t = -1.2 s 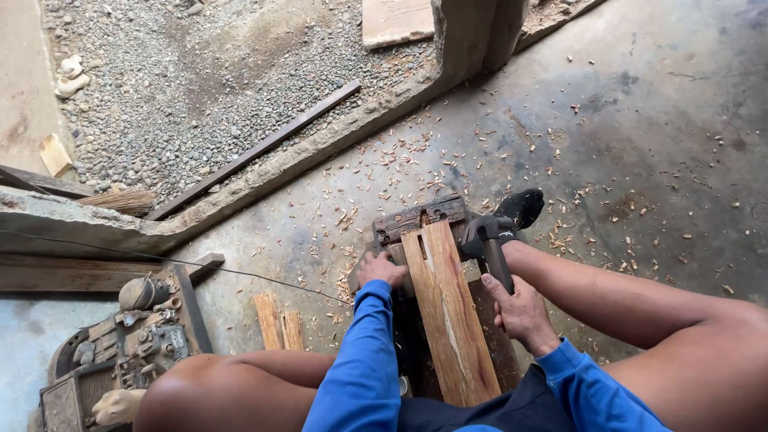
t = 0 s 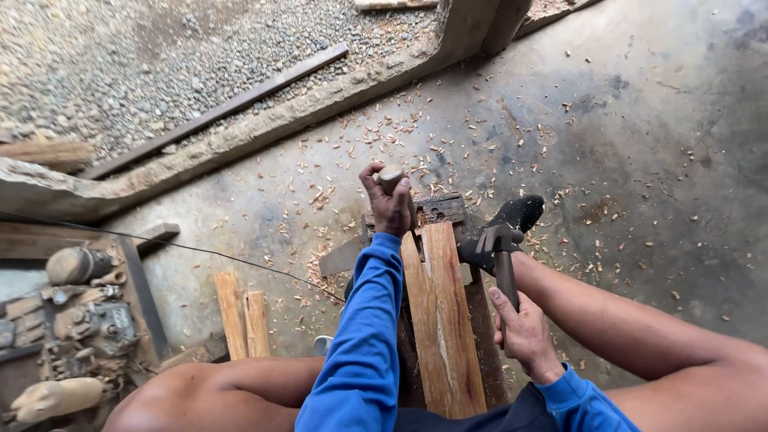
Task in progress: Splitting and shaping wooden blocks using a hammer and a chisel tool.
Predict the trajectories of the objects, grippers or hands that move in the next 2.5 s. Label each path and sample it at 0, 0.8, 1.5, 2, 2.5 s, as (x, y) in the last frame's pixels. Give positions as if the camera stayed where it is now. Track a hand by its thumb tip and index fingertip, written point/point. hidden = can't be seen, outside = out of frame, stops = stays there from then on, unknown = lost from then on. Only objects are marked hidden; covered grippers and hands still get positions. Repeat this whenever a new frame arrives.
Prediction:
dark claw hammer: (504, 271) (535, 105) (446, 61) (463, 53) (461, 48)
wooden-handled chisel: (395, 192) (424, 184) (417, 189) (421, 188) (423, 195)
left hand: (401, 179)/(380, 168) (439, 176)/(426, 167) (433, 181)/(423, 172) (436, 184)/(425, 181) (438, 192)/(427, 187)
right hand: (493, 290)/(494, 310) (483, 152)/(487, 139) (428, 91)/(437, 92) (433, 92)/(445, 108) (436, 62)/(446, 82)

